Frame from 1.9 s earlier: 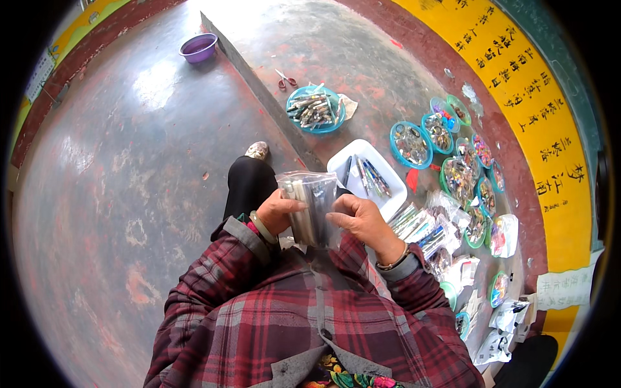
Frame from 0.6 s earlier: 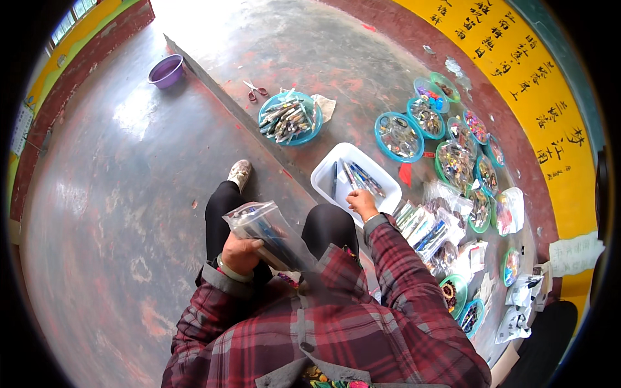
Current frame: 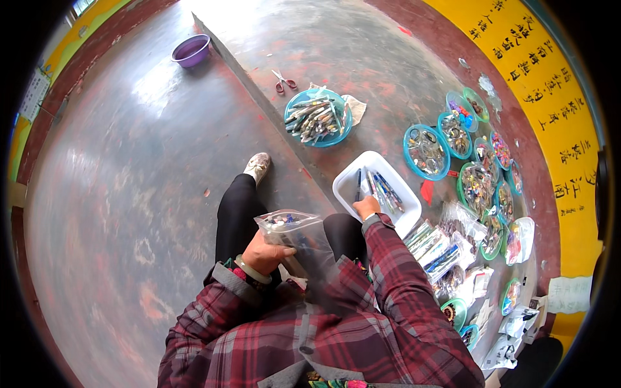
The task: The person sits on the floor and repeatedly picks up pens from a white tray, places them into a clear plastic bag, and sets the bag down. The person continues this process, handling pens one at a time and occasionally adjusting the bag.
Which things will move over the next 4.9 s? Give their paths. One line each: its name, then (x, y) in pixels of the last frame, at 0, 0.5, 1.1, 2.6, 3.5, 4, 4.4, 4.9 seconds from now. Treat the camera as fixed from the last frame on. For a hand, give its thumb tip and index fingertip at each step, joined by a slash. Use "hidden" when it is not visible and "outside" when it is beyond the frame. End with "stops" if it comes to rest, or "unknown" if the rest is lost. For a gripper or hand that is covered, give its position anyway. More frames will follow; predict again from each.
clear plastic bag of pens: (299, 242) (309, 253) (319, 265) (305, 263) (307, 257) (308, 258) (314, 260) (318, 262)
dark blue pen: (358, 184) (383, 191) (360, 280) hidden hidden hidden hidden hidden
gray and white pen: hidden hidden hidden (372, 219) (371, 188) (371, 199) (395, 216) (392, 217)
left hand: (291, 252)/(301, 220) (301, 263)/(313, 230) (313, 274)/(327, 239) (297, 267)/(313, 235) (300, 269)/(312, 237) (302, 269)/(314, 237) (305, 269)/(320, 236) (310, 268)/(325, 238)
right hand: (357, 204)/(362, 205) (405, 198)/(406, 196) (406, 217)/(402, 201) (412, 186)/(403, 177) (374, 214)/(380, 211) (380, 212)/(381, 212) (423, 221)/(423, 219) (440, 189)/(439, 180)

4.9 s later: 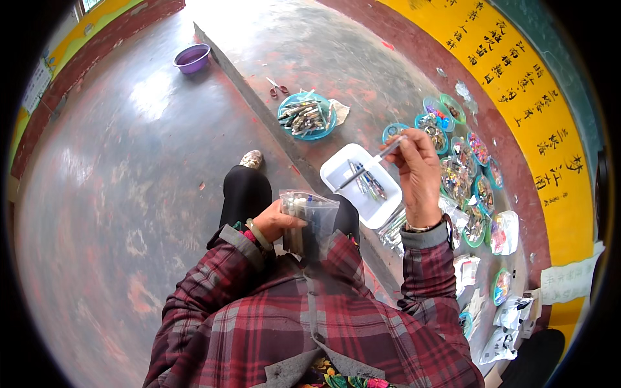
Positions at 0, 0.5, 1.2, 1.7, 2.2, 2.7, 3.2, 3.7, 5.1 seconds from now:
gray and white pen: (369, 165) (327, 181) hidden hidden hidden hidden hidden hidden hidden
white and pale green pen: hidden hidden hidden hidden hidden (369, 187) (378, 194) (389, 173) hidden
left hand: (302, 226)/(314, 202) (300, 223)/(314, 201) (298, 221)/(312, 199) (290, 221)/(303, 197) (295, 224)/(307, 202) (298, 223)/(308, 204) (301, 223)/(311, 201) (303, 227)/(316, 204) (300, 224)/(315, 203)
right hand: (405, 140)/(403, 134) (333, 162)/(331, 157) (316, 202)/(314, 194) (398, 157)/(394, 154) (374, 204)/(377, 199) (369, 203)/(371, 203) (388, 199)/(388, 199) (419, 165)/(416, 157) (323, 207)/(327, 197)

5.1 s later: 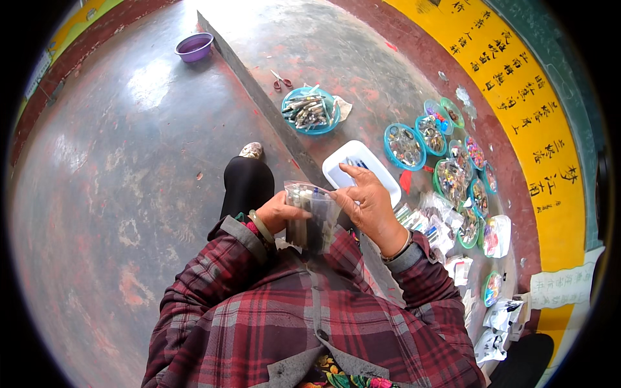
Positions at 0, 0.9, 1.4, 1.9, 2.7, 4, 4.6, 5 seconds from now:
clear plastic bag of pens: (311, 215) (314, 218) (321, 225) (313, 227) (294, 210) (314, 216) (315, 223) (317, 223)
white pen with orange and gray pattern: (359, 173) (359, 173) (359, 173) (359, 173) (356, 178) (390, 195) (383, 181) (354, 181)
left hand: (308, 216)/(323, 196) (307, 227)/(320, 203) (305, 234)/(328, 206) (296, 242)/(317, 223) (282, 215)/(299, 198) (306, 219)/(319, 200) (309, 228)/(324, 206) (310, 228)/(325, 207)
right hand: (333, 200)/(337, 191) (342, 209)/(343, 206) (343, 211)/(344, 210) (340, 225)/(342, 219) (360, 192)/(364, 188) (410, 199)/(410, 194) (417, 167)/(416, 158) (369, 161)/(365, 150)

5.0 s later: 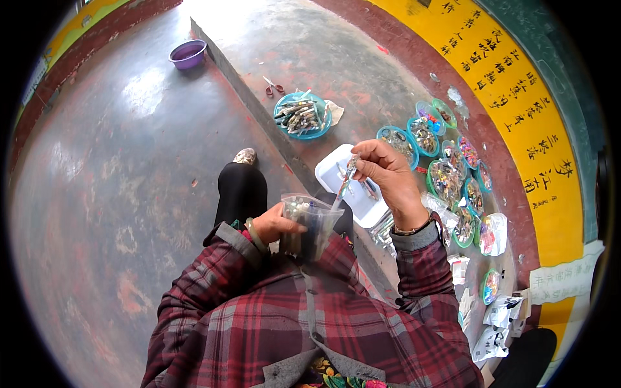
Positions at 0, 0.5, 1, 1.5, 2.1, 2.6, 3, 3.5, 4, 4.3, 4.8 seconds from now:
clear plastic bag of pens: (310, 226) (309, 225) (305, 225) (305, 222) (298, 213) (302, 213) (308, 217) (311, 226) stops
white pen with orange and gray pattern: (344, 182) (327, 199) hidden hidden hidden hidden hidden hidden hidden hidden hidden
white pen with pink pattern: (346, 176) (346, 176) (346, 176) (346, 176) (346, 176) (348, 177) (376, 177) (391, 177) (358, 181) (350, 187) (348, 188)
left hand: (303, 231)/(318, 210) (302, 228)/(319, 206) (303, 228)/(319, 207) (300, 226)/(312, 205) (293, 222)/(303, 203) (296, 220)/(306, 201) (303, 224)/(314, 203) (304, 229)/(318, 209) stops
right hand: (359, 163)/(354, 152) (332, 196)/(331, 189) (328, 210)/(327, 206) (365, 171)/(362, 168) (348, 196)/(354, 194) (354, 197)/(356, 196) (394, 190)/(394, 188) (414, 159)/(412, 151) (377, 146)/(372, 143) (364, 152)/(360, 149) (353, 163)/(352, 154)

